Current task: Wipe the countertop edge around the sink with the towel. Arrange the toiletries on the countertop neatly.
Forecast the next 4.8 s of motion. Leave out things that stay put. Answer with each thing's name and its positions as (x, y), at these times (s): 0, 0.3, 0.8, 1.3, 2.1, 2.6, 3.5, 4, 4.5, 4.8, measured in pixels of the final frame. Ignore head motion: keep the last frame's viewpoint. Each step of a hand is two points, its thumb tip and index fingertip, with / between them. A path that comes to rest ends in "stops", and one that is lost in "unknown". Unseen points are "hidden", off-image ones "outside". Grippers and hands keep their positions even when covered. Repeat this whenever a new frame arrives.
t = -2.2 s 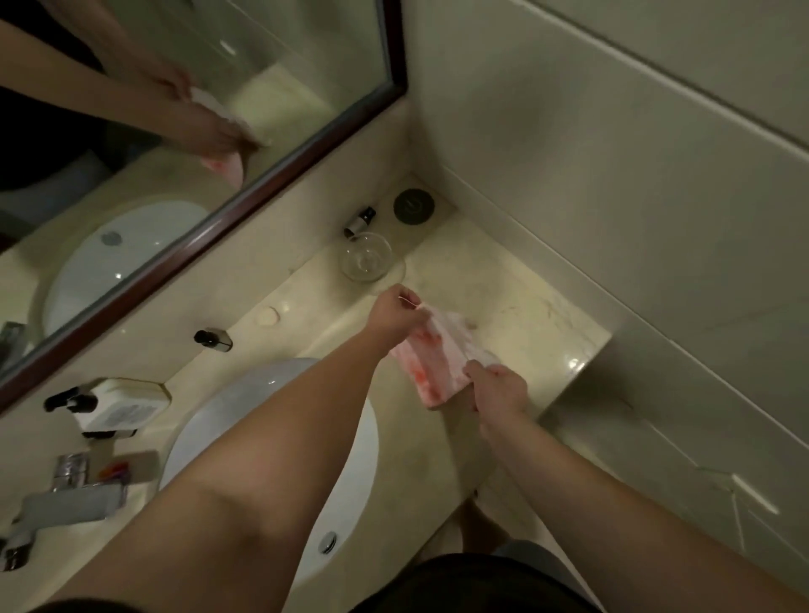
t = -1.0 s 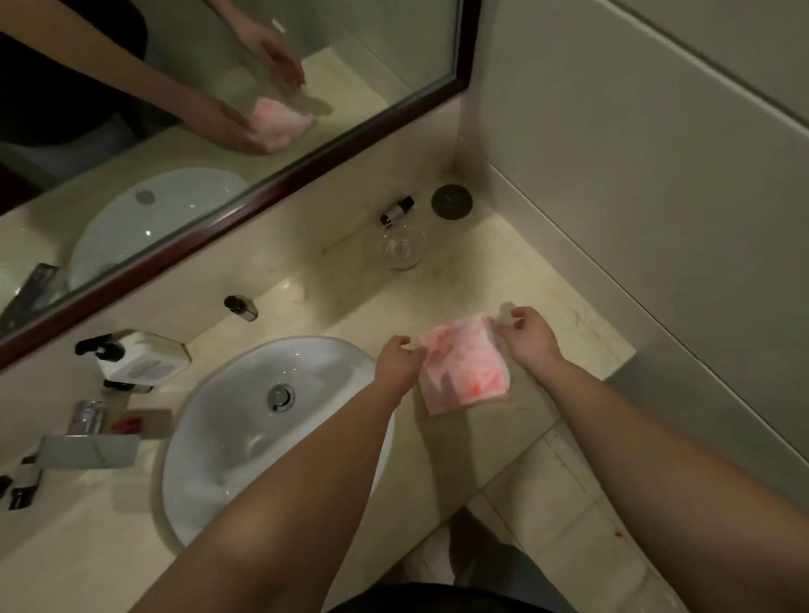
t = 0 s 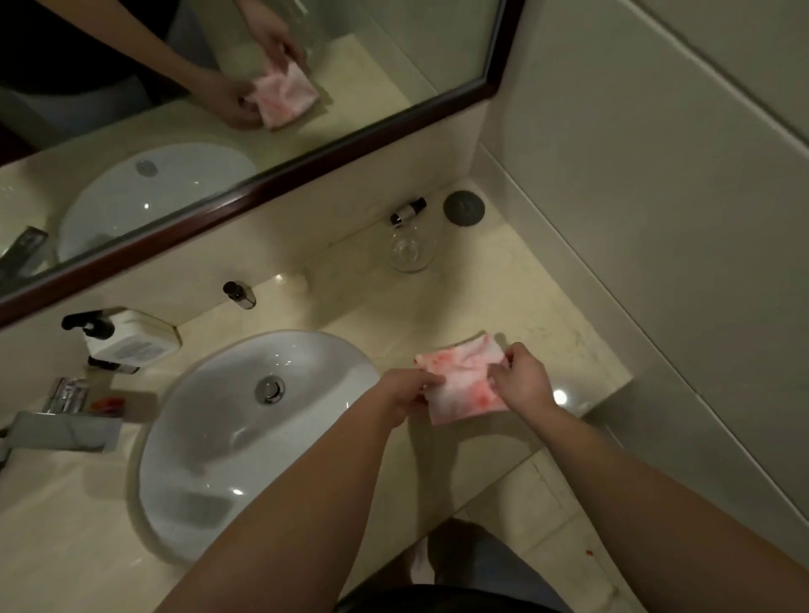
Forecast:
pink and white towel: (464, 379) (471, 364) (521, 311) (523, 282) stops
clear glass dish: (408, 248) (408, 248) (408, 248) (408, 248) (408, 248) (409, 248) (461, 204) stops
left hand: (444, 383)/(442, 382) (445, 363)/(441, 351) (506, 312)/(493, 303) (509, 297)/(501, 287) (434, 288)/(440, 286) (378, 258)/(380, 253) (438, 208)/(436, 206) (447, 205)/(443, 199) (437, 215)/(433, 209) (402, 245)/(396, 238)
right hand: (495, 366)/(502, 361) (508, 351)/(510, 344) (562, 296)/(559, 283) (540, 309)/(540, 289) (477, 276)/(478, 277) (440, 243)/(440, 240) (484, 207)/(479, 216) (483, 205)/(478, 210) (476, 208)/(483, 209) (419, 235)/(423, 231)

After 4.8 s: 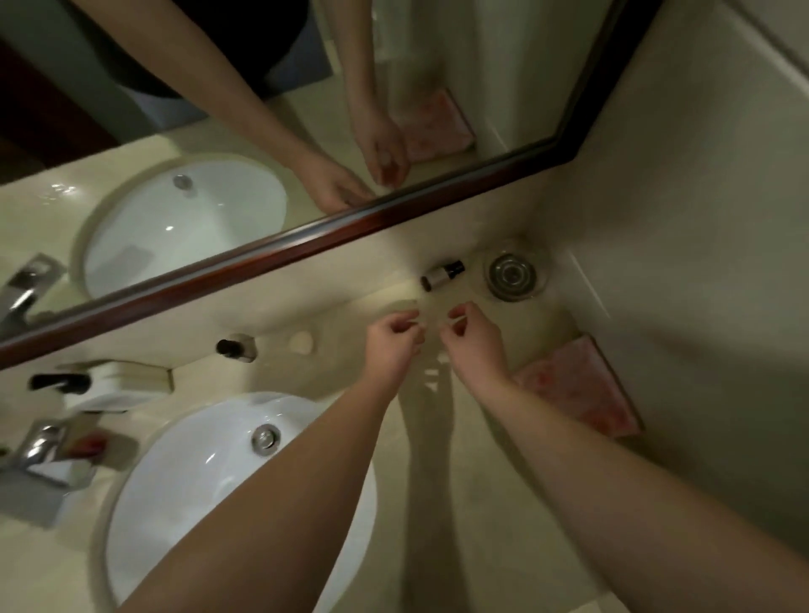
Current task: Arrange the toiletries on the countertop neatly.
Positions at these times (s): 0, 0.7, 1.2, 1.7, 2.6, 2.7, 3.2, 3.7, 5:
white pump bottle: (119, 386) (119, 386) (133, 375) (171, 370) (195, 373) (201, 376) (287, 374) (397, 332) (433, 300)
small heart-shaped soap: (301, 341) (301, 341) (301, 341) (301, 347) (301, 357) (304, 360) (380, 372) (502, 323) (506, 273)
left hand: (422, 328)/(418, 315) (196, 414)/(175, 407) (130, 383)/(53, 409) (154, 375)/(109, 390) (196, 382)/(147, 375) (200, 387)/(151, 375) (287, 402)/(240, 364) (423, 354)/(371, 314) (460, 313)/(415, 279)
right hand: (444, 323)/(450, 316) (249, 387)/(263, 368) (216, 392)/(231, 372) (256, 363)/(275, 346) (290, 367)/(309, 347) (291, 368)/(313, 349) (364, 379)/(385, 370) (496, 317)/(508, 319) (506, 281)/(515, 262)

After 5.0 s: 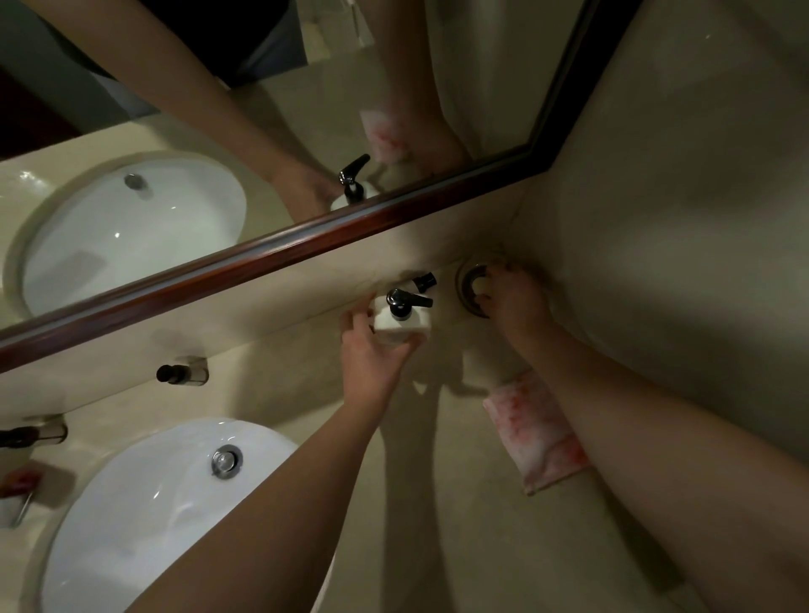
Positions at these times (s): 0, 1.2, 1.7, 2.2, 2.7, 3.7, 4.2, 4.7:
white pump bottle: (401, 317) (340, 330) (402, 294) (408, 270) (417, 274) stops
small black-capped toiletry bottle: (418, 284) (423, 308) (498, 358) (487, 352) (467, 349) (143, 467) (107, 487) (61, 516)
small black-capped toiletry bottle: (182, 374) (182, 374) (182, 374) (182, 374) (182, 374) (182, 374) (187, 373) (86, 445)
left hand: (426, 337)/(378, 298) (340, 358)/(309, 332) (410, 320)/(384, 289) (416, 290)/(386, 282) (407, 313)/(381, 303) (121, 473)/(131, 471) (87, 498)/(88, 497) (42, 527)/(43, 523)
right hand: (479, 296)/(490, 275) (415, 319)/(428, 309) (488, 355)/(497, 355) (485, 353)/(496, 345) (469, 349)/(481, 348) (170, 430)/(195, 410) (161, 401)/(179, 382) (49, 475)/(67, 460)

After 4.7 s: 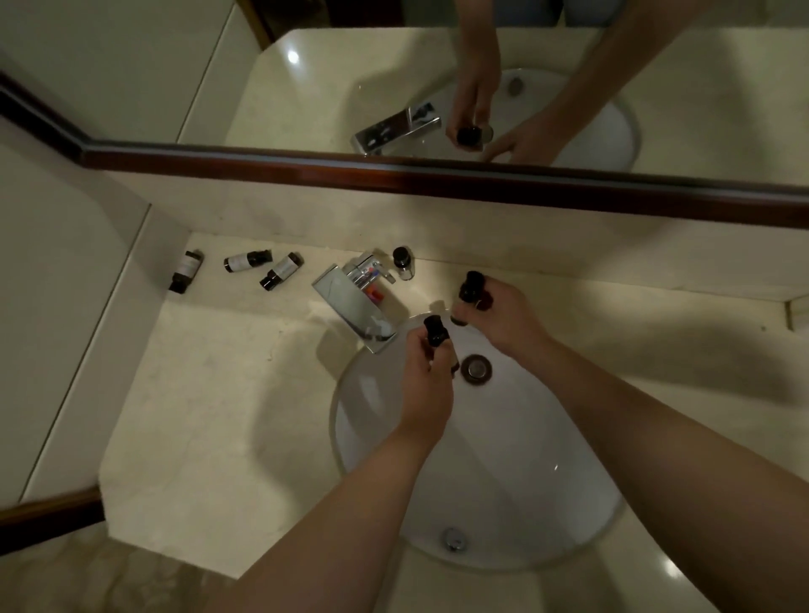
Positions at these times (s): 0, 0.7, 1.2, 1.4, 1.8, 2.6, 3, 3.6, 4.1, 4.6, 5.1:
small black-capped toiletry bottle: (437, 341) (406, 321) (318, 310) (323, 303) (321, 308) (379, 311) (534, 359) (767, 390) (720, 325) (694, 312) (718, 294)
small black-capped toiletry bottle: (470, 296) (430, 312) (330, 298) (333, 293) (330, 296) (395, 302) (577, 368) outside (765, 324) (733, 307) (760, 295)
small black-capped toiletry bottle: (403, 262) (403, 262) (403, 262) (403, 263) (408, 265) (478, 299) (627, 383) outside (802, 339) (781, 315) (780, 304)
left hand: (447, 343)/(447, 340) (437, 324)/(437, 316) (334, 309)/(333, 299) (334, 301)/(332, 293) (333, 305)/(330, 298) (395, 310)/(398, 305) (588, 394)/(592, 374) outside (784, 338)/(761, 324) (742, 324)/(727, 307) (737, 313)/(743, 295)
right hand: (453, 305)/(461, 300) (428, 348)/(426, 329) (406, 273)/(414, 248) (398, 278)/(398, 241) (401, 272)/(404, 246) (464, 301)/(469, 295) (624, 392)/(631, 357) outside (806, 346)/(802, 333) (788, 321)/(798, 302) (782, 317)/(794, 303)

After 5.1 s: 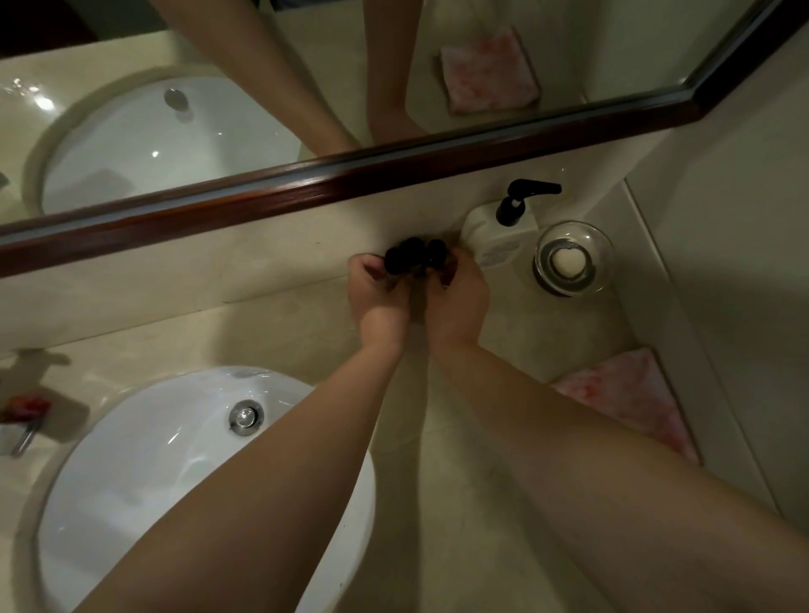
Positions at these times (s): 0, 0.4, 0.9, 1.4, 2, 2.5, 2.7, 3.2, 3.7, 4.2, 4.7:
left hand: (403, 280)/(388, 265) (401, 277)/(383, 280) (317, 363)/(291, 330) (52, 559)/(43, 487) outside outside outside outside outside outside outside
right hand: (435, 270)/(444, 253) (435, 276)/(442, 257) (370, 351)/(391, 323) (90, 557)/(159, 474) outside outside outside outside outside outside outside

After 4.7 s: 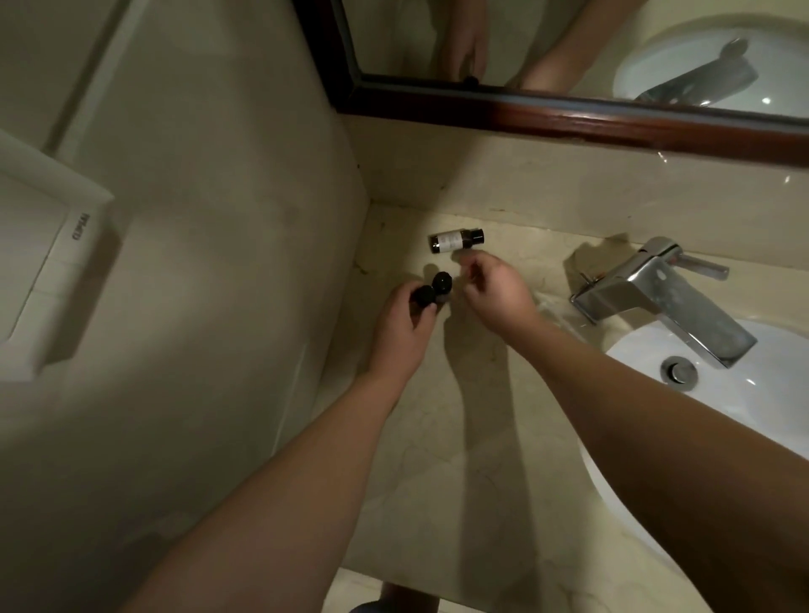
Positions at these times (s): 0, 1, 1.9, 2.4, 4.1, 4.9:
small black-capped toiletry bottle: (421, 300) (422, 295) (534, 359) outside outside outside
small black-capped toiletry bottle: (441, 286) (439, 286) (560, 361) outside outside outside
small black-capped toiletry bottle: (455, 240) (486, 261) (603, 377) outside outside outside
left hand: (434, 305)/(430, 289) (450, 299)/(437, 274) (567, 399)/(574, 370) outside outside outside
right hand: (467, 281)/(459, 261) (474, 269)/(482, 254) (580, 395)/(596, 384) outside outside outside

